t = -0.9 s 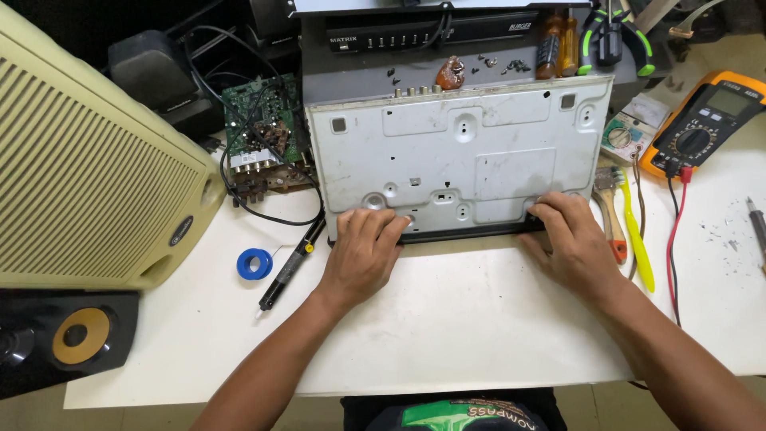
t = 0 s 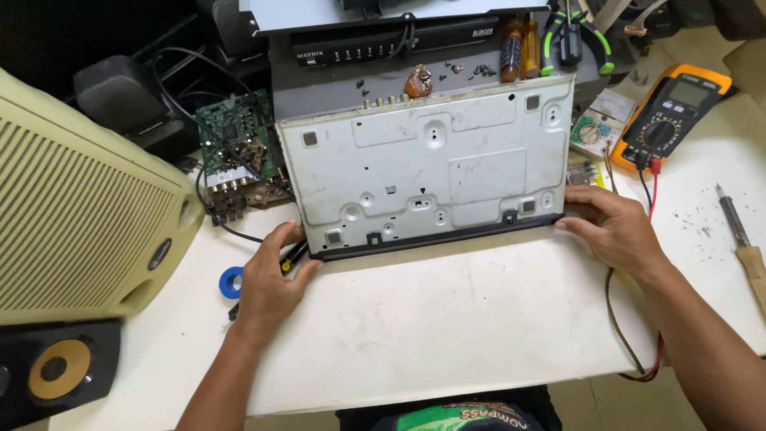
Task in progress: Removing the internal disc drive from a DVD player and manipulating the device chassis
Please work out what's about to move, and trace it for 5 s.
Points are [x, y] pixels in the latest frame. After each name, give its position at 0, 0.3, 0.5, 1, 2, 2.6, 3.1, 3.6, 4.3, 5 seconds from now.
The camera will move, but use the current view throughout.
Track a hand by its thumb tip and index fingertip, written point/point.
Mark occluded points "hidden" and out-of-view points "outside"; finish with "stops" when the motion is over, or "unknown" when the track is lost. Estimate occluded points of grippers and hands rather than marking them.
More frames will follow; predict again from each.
silver DVD player chassis: [429, 168] [434, 171] [439, 169] [433, 169] [423, 174] [424, 171] [402, 194] [399, 185] [418, 156] [409, 156]
left hand: [320, 263]/[291, 222] [318, 265]/[290, 231] [315, 263]/[292, 235] [314, 262]/[296, 247] [324, 266]/[292, 222] [282, 201]/[297, 195] [200, 233]/[192, 169] [200, 222]/[211, 172] [249, 170]/[267, 177] [232, 165]/[256, 191]
right hand: [559, 227]/[560, 196] [558, 225]/[563, 195] [557, 222]/[561, 207] [554, 227]/[561, 206] [553, 231]/[561, 195] [553, 229]/[556, 188] [582, 274]/[618, 214] [608, 237]/[594, 206] [578, 238]/[595, 194] [558, 266]/[595, 210]

